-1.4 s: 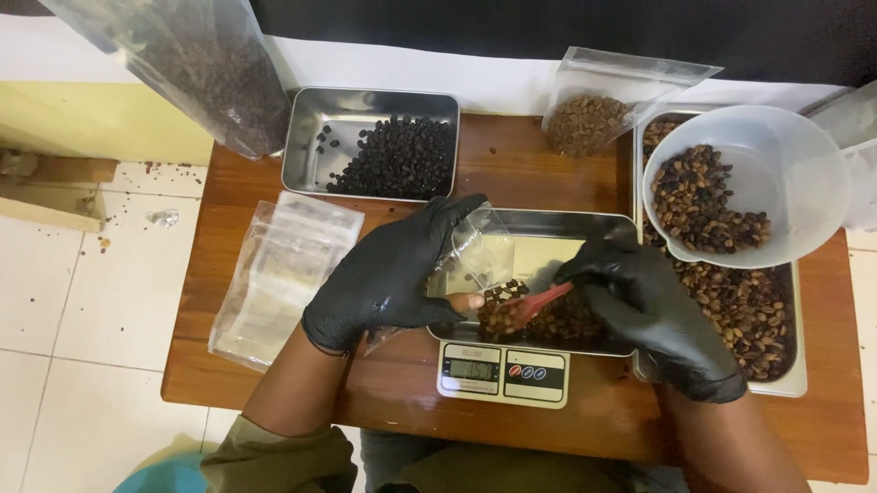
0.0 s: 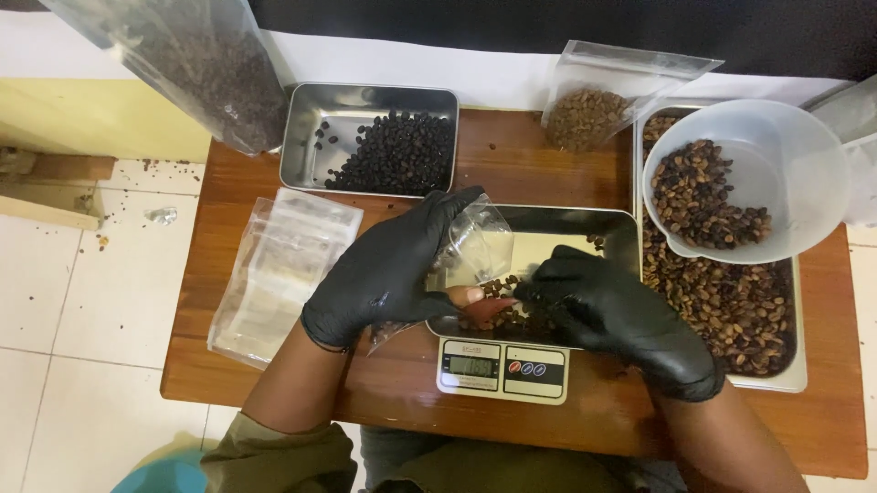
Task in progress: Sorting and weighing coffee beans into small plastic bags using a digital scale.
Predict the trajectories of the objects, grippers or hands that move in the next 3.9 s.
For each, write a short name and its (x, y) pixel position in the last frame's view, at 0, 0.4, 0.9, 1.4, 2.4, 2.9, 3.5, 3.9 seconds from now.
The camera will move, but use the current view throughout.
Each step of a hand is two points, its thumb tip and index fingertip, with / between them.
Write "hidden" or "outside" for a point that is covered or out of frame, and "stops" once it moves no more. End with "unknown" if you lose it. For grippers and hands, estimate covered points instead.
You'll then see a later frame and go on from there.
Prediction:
red plastic spoon: (493, 308) (534, 306) (533, 233) (513, 268) (552, 229) (507, 257) (532, 290) (534, 289)
right hand: (537, 311)/(521, 296) (582, 284)/(551, 272) (604, 244)/(588, 238) (540, 277)/(532, 272) (623, 243)/(595, 247) (543, 274)/(534, 262) (583, 275)/(559, 261) (574, 276)/(556, 269)

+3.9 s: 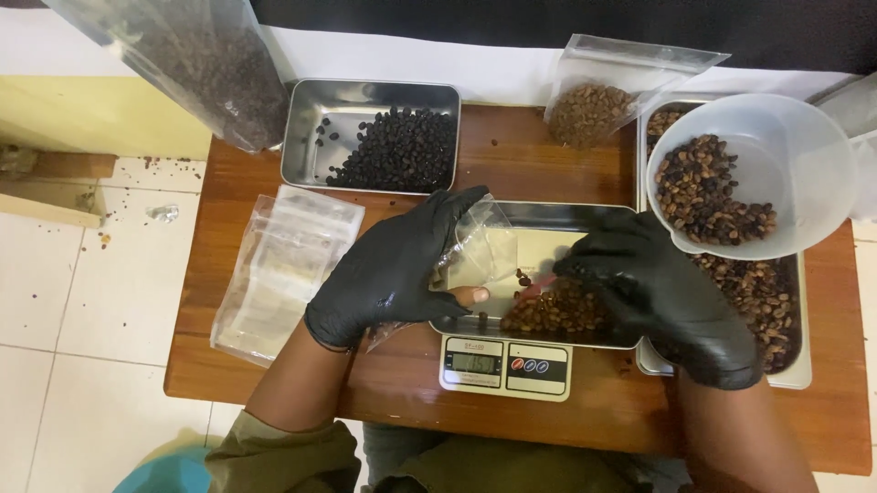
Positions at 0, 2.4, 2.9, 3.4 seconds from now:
small clear zip bag: (471, 249) (437, 208) (425, 214) (419, 219)
left hand: (487, 299)/(485, 191) (473, 264)/(437, 154) (472, 254)/(417, 138) (442, 277)/(389, 156)

